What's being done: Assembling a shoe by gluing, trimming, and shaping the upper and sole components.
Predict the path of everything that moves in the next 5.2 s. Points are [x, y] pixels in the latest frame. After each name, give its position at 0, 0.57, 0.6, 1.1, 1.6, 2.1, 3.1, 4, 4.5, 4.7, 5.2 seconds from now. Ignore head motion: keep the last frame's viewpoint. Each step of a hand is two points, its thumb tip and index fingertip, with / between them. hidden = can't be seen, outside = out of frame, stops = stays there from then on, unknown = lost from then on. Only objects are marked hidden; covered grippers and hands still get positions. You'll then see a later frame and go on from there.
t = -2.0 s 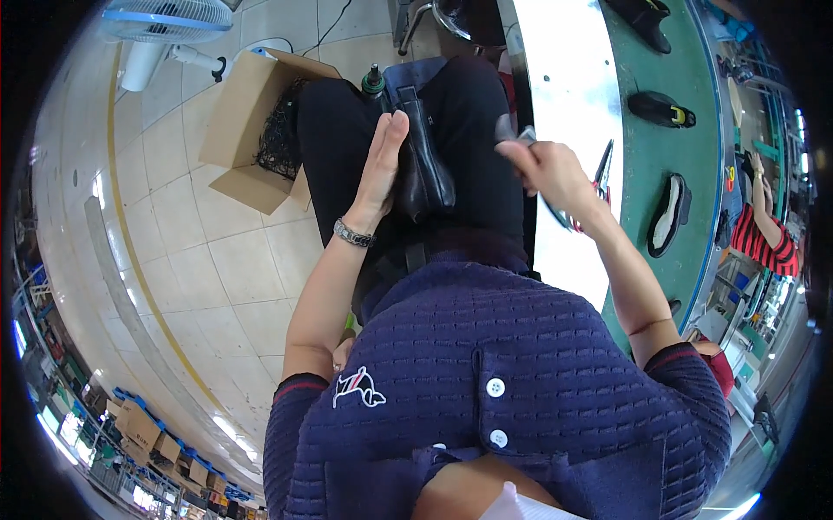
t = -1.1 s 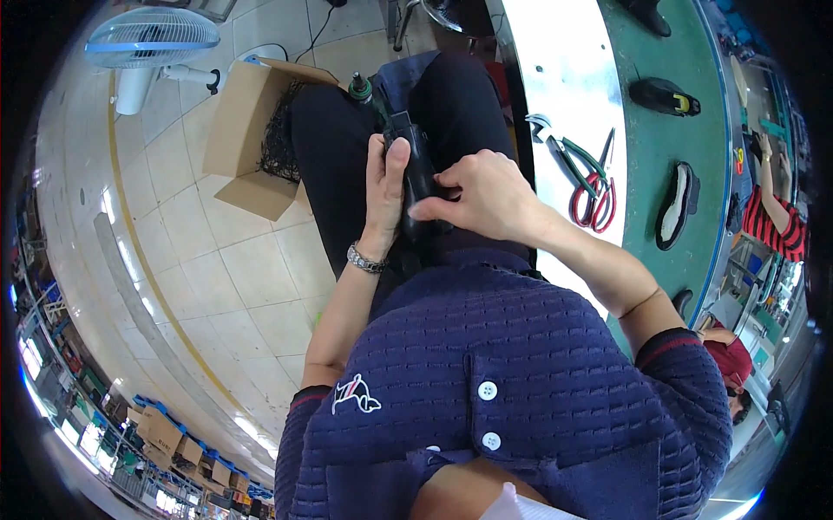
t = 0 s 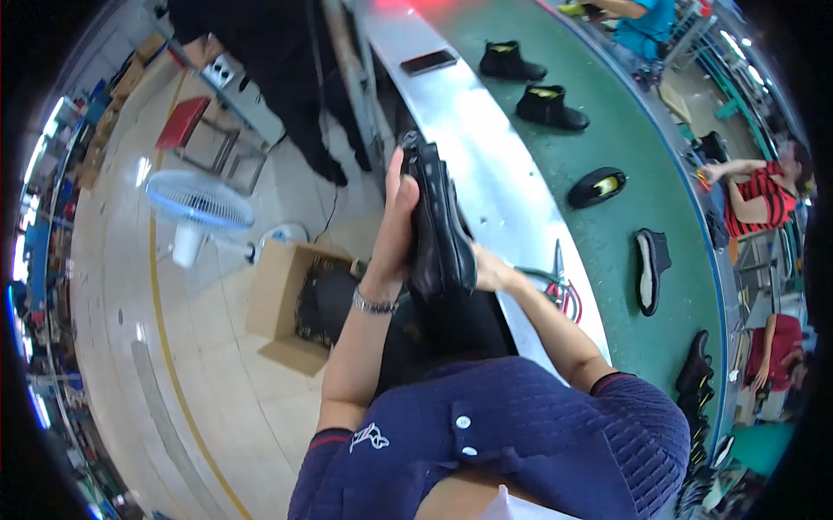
black ankle boot with white insole: [439, 221] [629, 240] [633, 236] [632, 245] stops
black ankle boot with white insole: [596, 187] [596, 187] [596, 187] [592, 194] [487, 248] [390, 264] [379, 298] stops
green-handled lasting pliers: [540, 277] [540, 277] [540, 277] [540, 277] [540, 277] [540, 277] [412, 279] [371, 256] [332, 219] [351, 246] [463, 236]
left hand: [395, 182]/[404, 151] [413, 242]/[406, 228] [410, 244]/[404, 231] [412, 274]/[408, 255] [472, 300]/[471, 211] [417, 320]/[368, 262] [356, 278]/[336, 261] [346, 276]/[344, 255] [346, 277]/[344, 254] [342, 274]/[338, 255] [337, 274]/[341, 247]
right hand: [447, 285]/[439, 232] [612, 268]/[619, 263] [625, 259]/[632, 257] [591, 194]/[598, 198] [524, 175]/[533, 193] [476, 244]/[480, 223] [415, 295]/[411, 261] [400, 270]/[374, 242] [359, 252]/[334, 204] [384, 263]/[353, 228] [467, 256]/[472, 217]

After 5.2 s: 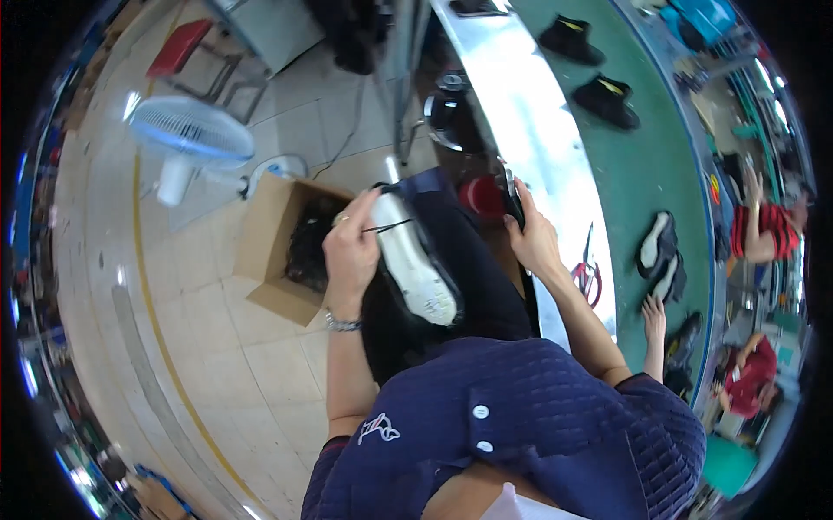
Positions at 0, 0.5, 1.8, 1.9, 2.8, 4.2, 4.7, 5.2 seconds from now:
black ankle boot with white insole: [413, 257] [413, 262] [403, 257] [403, 257] [455, 181] [435, 179] [430, 178] [424, 182]
green-handled lasting pliers: [513, 198] [546, 213] [546, 213] [546, 213] [537, 200] [487, 171] [479, 130] [469, 128]
red-handled scissors: [586, 270] [578, 272] [440, 295] [439, 299] [575, 265] stops
short black string: [389, 226] [389, 226] [359, 248] [282, 209] hidden hidden hidden hidden
left hand: [363, 221]/[373, 190] [358, 230]/[356, 201] [320, 263]/[330, 257] [208, 261]/[222, 248] [457, 171]/[446, 148] [449, 204]/[435, 163] [450, 197]/[435, 160] [449, 195]/[434, 163]
right hand: [507, 217]/[520, 177] [571, 290]/[588, 282] [430, 301]/[435, 321] [429, 312]/[432, 329] [513, 211]/[552, 194] [494, 187]/[478, 152] [477, 157]/[470, 122] [470, 158]/[466, 118]

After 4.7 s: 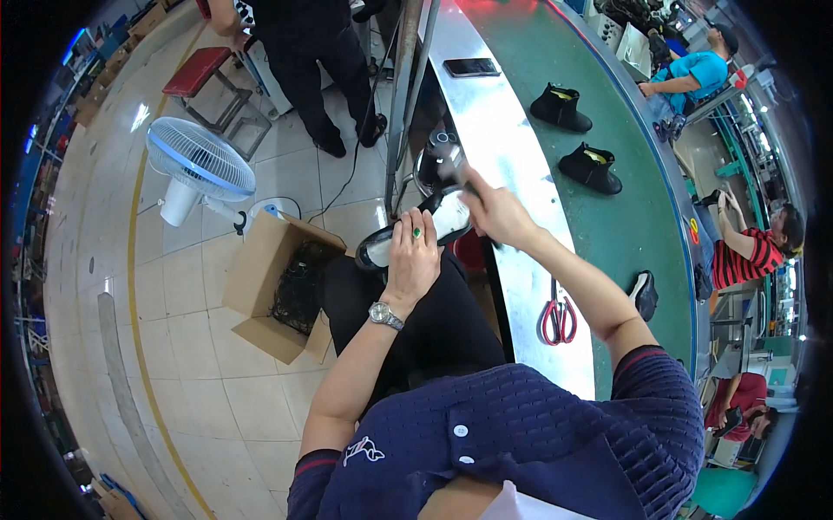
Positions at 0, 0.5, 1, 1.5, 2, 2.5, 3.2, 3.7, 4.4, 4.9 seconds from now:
black ankle boot with white insole: [419, 227] [414, 231] [412, 230] [416, 227] [419, 229] [415, 229] [366, 298] [384, 296] [389, 307] [385, 303]
green-handled lasting pliers: [466, 186] [457, 184] [438, 203] [429, 227] [419, 231] [400, 230] [419, 295] [390, 318] [347, 280] [366, 273]
left hand: [438, 247]/[426, 213] [437, 245]/[424, 215] [436, 247]/[424, 222] [416, 252]/[403, 219] [415, 257]/[396, 222] [399, 266]/[369, 221] [362, 309]/[342, 298] [366, 323]/[361, 311] [374, 287]/[368, 263] [373, 293]/[366, 265]
right hand: [463, 211]/[459, 179] [457, 211]/[455, 174] [449, 229]/[438, 190] [439, 241]/[425, 199] [426, 243]/[416, 203] [408, 247]/[403, 205] [436, 312]/[422, 280] [417, 326]/[379, 300] [380, 289]/[336, 258] [396, 280]/[356, 258]

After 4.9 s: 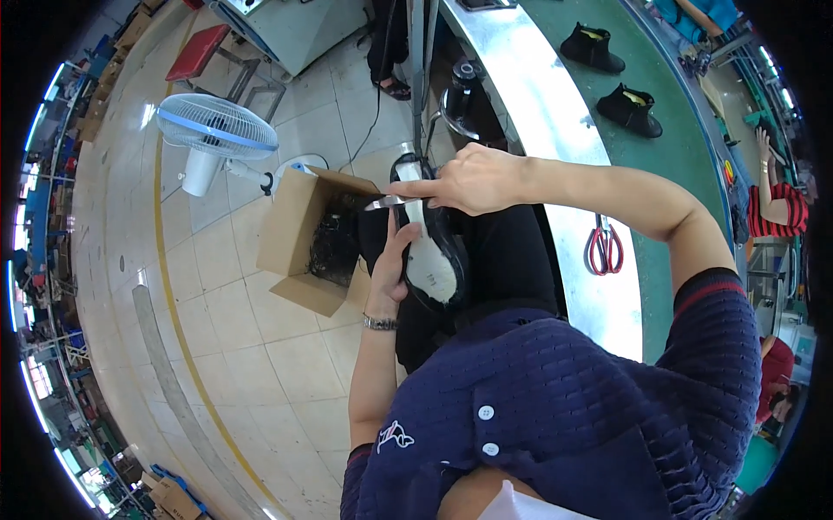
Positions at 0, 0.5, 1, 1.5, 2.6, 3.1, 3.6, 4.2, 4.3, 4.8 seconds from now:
black ankle boot with white insole: [427, 234] [423, 232] [425, 229] [425, 231] [416, 228] [422, 229] [423, 224] [431, 226] [435, 208] [459, 248]
green-handled lasting pliers: [406, 199] [418, 220] [454, 258] [446, 269] [395, 267] [426, 300] [410, 256] [475, 171] [516, 200] [517, 281]
left hand: [414, 225]/[403, 200] [426, 249]/[408, 211] [395, 250]/[419, 225] [428, 260]/[413, 233] [423, 268]/[421, 249] [464, 301]/[454, 274] [458, 308]/[449, 277] [443, 244]/[415, 201] [460, 264]/[410, 197] [444, 240]/[443, 223]
right hand: [437, 208]/[393, 187] [445, 231]/[404, 205] [482, 259]/[423, 267] [491, 256]/[425, 256] [443, 264]/[392, 242] [468, 291]/[418, 290] [454, 268]/[402, 254] [485, 191]/[468, 181] [517, 196]/[498, 215] [501, 279]/[505, 306]

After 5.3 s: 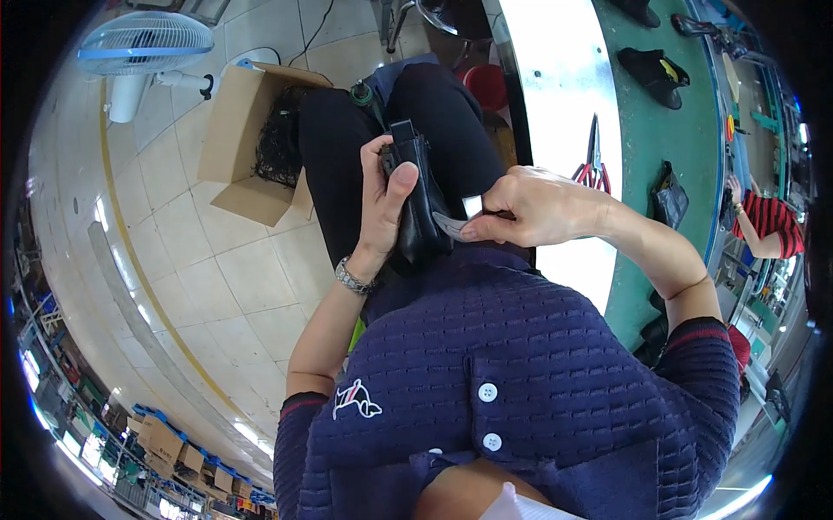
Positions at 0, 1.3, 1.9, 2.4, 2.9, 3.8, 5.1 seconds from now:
black ankle boot with white insole: [416, 195] [523, 118] [668, 163] stops
black ankle boot with white insole: [652, 75] [652, 75] [652, 75] [675, 100] [477, 132] [376, 149] [388, 141]
green-handled lasting pliers: [474, 224] [637, 161] [637, 161] [637, 161] [637, 161] [566, 147] [390, 62]
left hand: [405, 164]/[395, 136] [392, 60]/[438, 69] [419, 84]/[462, 100] [468, 134]/[465, 99] [454, 193]/[433, 97] [371, 111]/[372, 114] [340, 98]/[345, 71]
right hand: [464, 237]/[511, 235] [552, 204]/[553, 171] [656, 91]/[665, 90] [719, 110]/[712, 122] [532, 57]/[521, 80] [561, 134]/[544, 119] [438, 96]/[397, 45]

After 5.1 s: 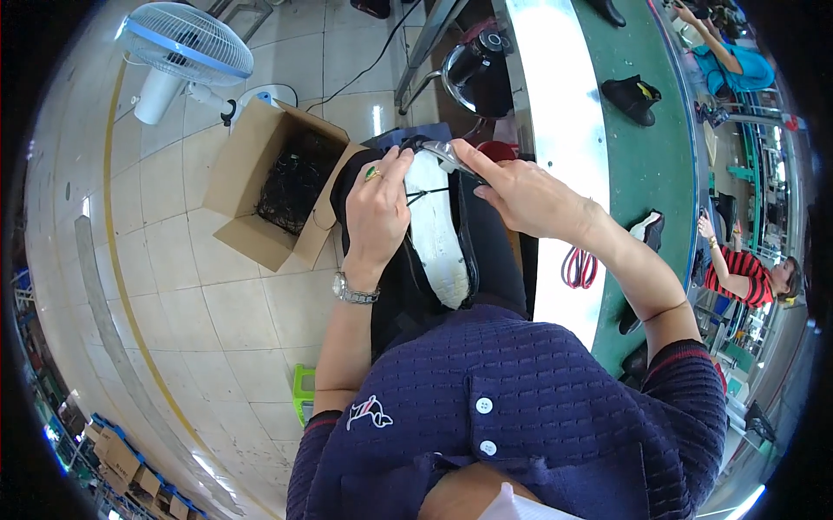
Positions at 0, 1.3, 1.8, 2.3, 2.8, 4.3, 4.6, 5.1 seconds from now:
black ankle boot with white insole: [437, 224] [425, 217] [426, 222] [426, 217] [422, 228] [473, 131] [467, 140] [467, 139]
green-handled lasting pliers: [466, 164] [522, 139] [588, 198] [588, 198] [588, 198] [558, 165] [587, 195] [540, 163]
red-handled scissors: [579, 260] [579, 260] [581, 252] [587, 254] [501, 289] [632, 283] stops
left hand: [398, 176]/[408, 152] [383, 164]/[389, 124] [393, 184]/[427, 146] [401, 190]/[394, 151] [399, 196]/[394, 194] [495, 115]/[494, 98] [498, 102]/[472, 104] [479, 171]/[473, 102]
right hand: [483, 191]/[457, 139] [511, 162]/[523, 115] [578, 234]/[593, 223] [567, 253]/[556, 241] [473, 276]/[472, 306] [548, 176]/[558, 168] [568, 193]/[565, 168] [521, 170]/[513, 129]

